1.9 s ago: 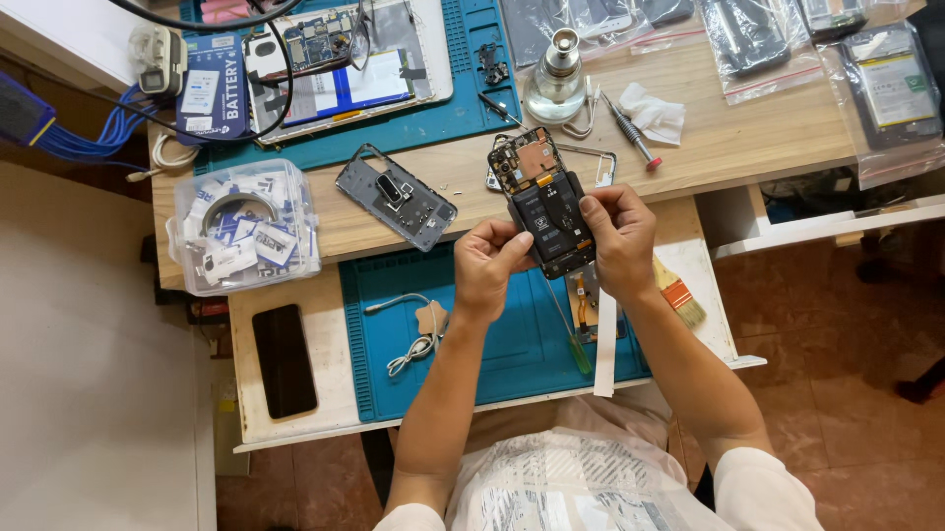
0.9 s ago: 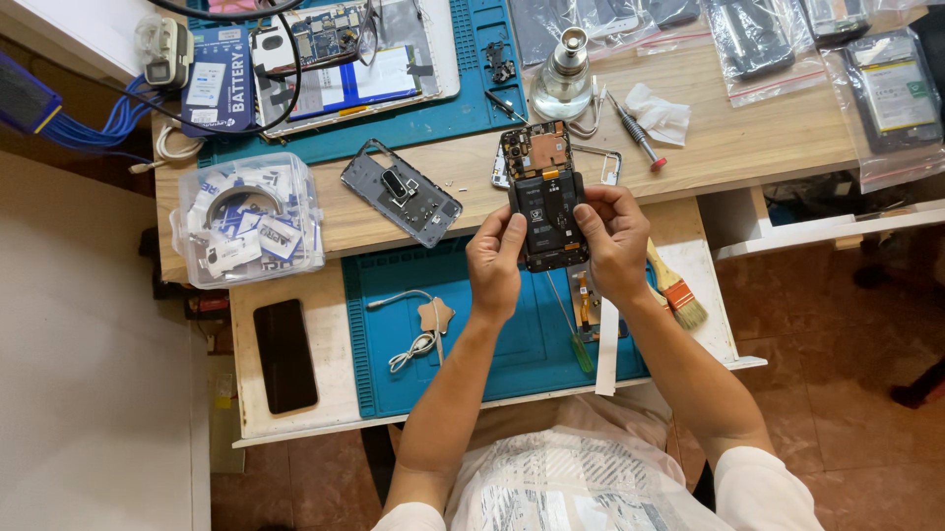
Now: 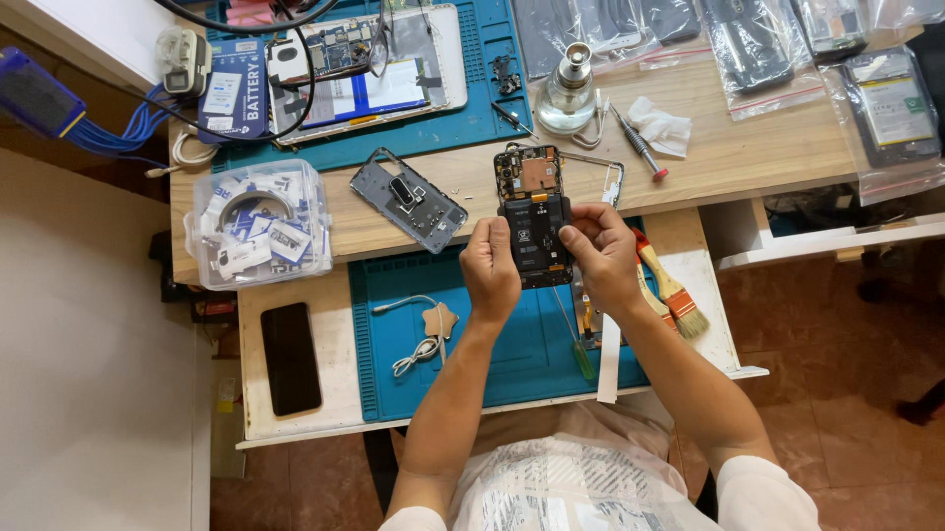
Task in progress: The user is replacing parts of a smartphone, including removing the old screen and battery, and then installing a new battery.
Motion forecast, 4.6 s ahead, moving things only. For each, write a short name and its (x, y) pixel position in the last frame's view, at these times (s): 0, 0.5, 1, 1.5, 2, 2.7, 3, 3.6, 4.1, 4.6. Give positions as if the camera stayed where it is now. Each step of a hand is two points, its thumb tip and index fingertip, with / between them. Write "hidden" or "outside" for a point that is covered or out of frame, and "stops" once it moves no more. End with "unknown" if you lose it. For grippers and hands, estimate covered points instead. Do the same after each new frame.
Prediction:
opened smartphone chassis: (534, 217) (534, 222) (539, 222) (525, 237) (521, 241) (506, 225) (488, 221) (518, 262) (520, 276) (522, 290)
black phone battery: (536, 233) (539, 239) (541, 241) (529, 254) (523, 257) (514, 238) (496, 232) (515, 277) (516, 288) (519, 298)
left hand: (493, 228)/(519, 250) (501, 228)/(526, 258) (508, 238)/(527, 208) (494, 243)/(543, 209) (482, 244)/(559, 230) (474, 237)/(546, 222) (461, 232)/(518, 219) (518, 236)/(541, 284) (533, 250)/(537, 306) (541, 257)/(545, 310)
right hand: (569, 234)/(572, 217) (575, 234)/(576, 221) (579, 236)/(574, 242) (562, 242)/(546, 262) (559, 240)/(539, 281) (563, 247)/(552, 250) (562, 252)/(553, 243) (513, 333)/(524, 275) (512, 318)/(521, 280) (521, 325)/(519, 283)

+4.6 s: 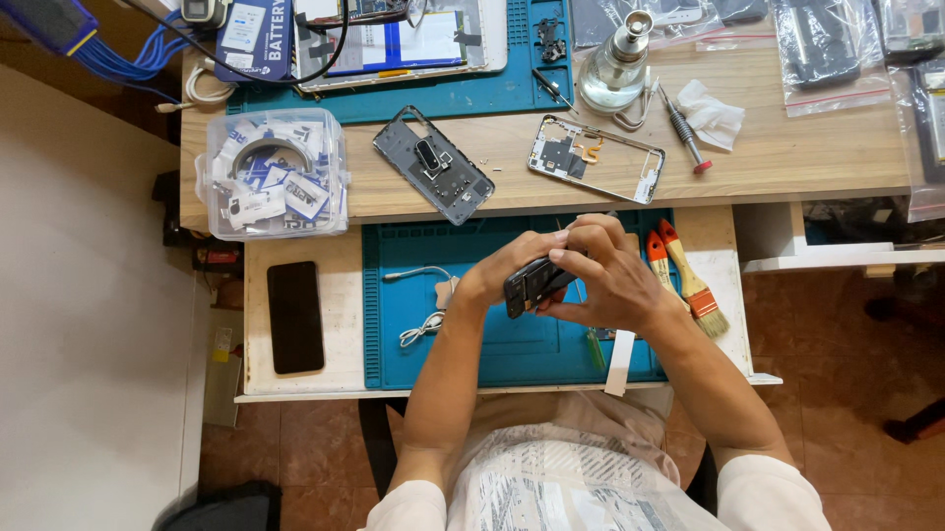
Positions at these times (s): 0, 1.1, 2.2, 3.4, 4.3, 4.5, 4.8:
opened smartphone chassis: (549, 273) (561, 254) (573, 264) (552, 224) (536, 212) (542, 212) (547, 213)
black phone battery: (545, 280) hidden hidden (549, 238) (546, 226) (553, 228) (558, 232)
left hand: (574, 240)/(571, 296) (566, 228)/(568, 272) (576, 289)/(583, 290) (541, 207)/(578, 246) (526, 245)/(569, 210) (537, 251)/(569, 212) (545, 251)/(569, 212)
right hand: (542, 309)/(551, 265) (530, 311)/(525, 285) (535, 327)/(520, 298) (560, 300)/(593, 229) (551, 282)/(579, 240) (558, 280)/(583, 232) (569, 279)/(573, 241)

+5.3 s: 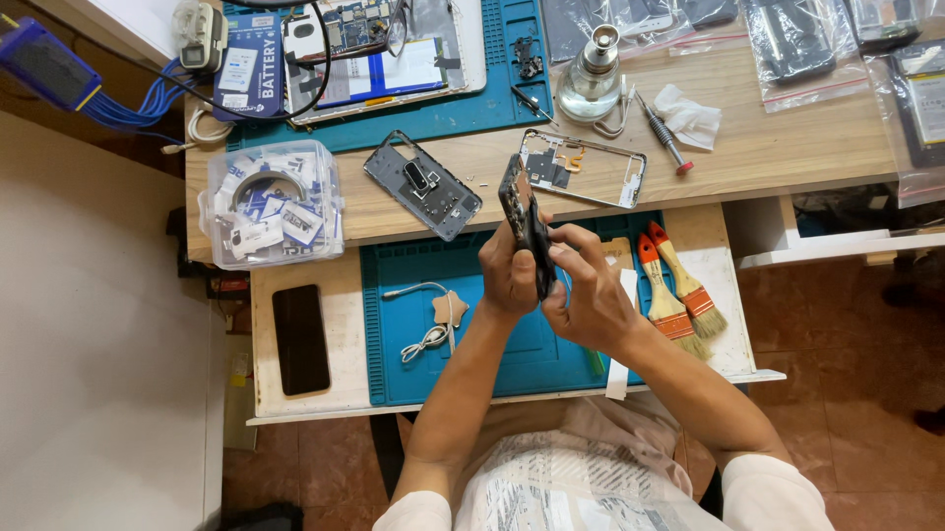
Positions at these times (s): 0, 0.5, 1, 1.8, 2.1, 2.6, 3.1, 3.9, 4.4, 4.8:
opened smartphone chassis: (526, 226) (505, 220) (527, 228) (550, 234) (544, 232) (534, 232) (530, 231) (486, 216) (458, 215) (461, 215)
black phone battery: (539, 243) (510, 232) (531, 243) (558, 243) (555, 243) (569, 238) (577, 234) (626, 183) (621, 201) (596, 233)
left hand: (521, 259)/(548, 225) (472, 219)/(533, 216) (493, 229)/(551, 222) (543, 253)/(579, 234) (528, 248)/(572, 230) (516, 242)/(563, 243) (514, 239)/(562, 239) (451, 227)/(508, 202) (420, 227)/(473, 199) (421, 226)/(477, 200)
right hand: (561, 288)/(553, 253) (582, 250)/(579, 206) (581, 270)/(596, 196) (550, 291)/(574, 221) (565, 282)/(574, 219) (585, 267)/(582, 223) (600, 247)/(593, 218) (648, 201)/(653, 183) (611, 214)/(629, 204) (596, 251)/(595, 250)

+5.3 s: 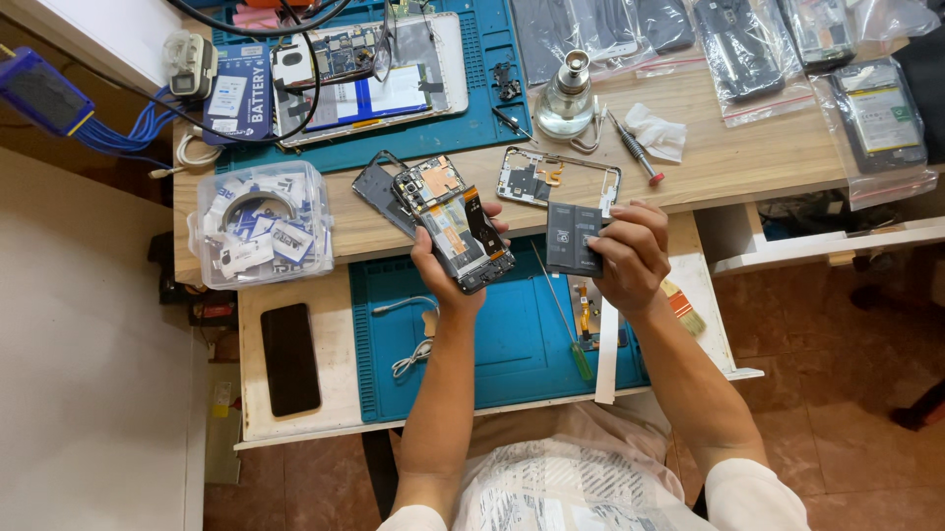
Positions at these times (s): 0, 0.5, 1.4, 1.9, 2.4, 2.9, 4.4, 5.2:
opened smartphone chassis: (453, 224) (454, 225) (406, 223) (392, 235) (330, 244) (358, 232) (487, 236) (497, 237)
black phone battery: (574, 239) (582, 211) (618, 207) (630, 207) (562, 195) (431, 158) (429, 146) (429, 146)
left hand: (418, 236)/(469, 210) (415, 236)/(467, 210) (369, 246)/(411, 204) (355, 258)/(394, 212) (302, 277)/(320, 221) (329, 257)/(373, 207) (453, 238)/(501, 206) (469, 236)/(510, 204)
right hand: (582, 250)/(588, 250) (585, 228)/(585, 230) (617, 212)/(603, 214) (673, 205)/(619, 193) (571, 238)/(582, 201) (443, 193)/(436, 161) (532, 285)/(523, 281) (551, 274)/(537, 272)

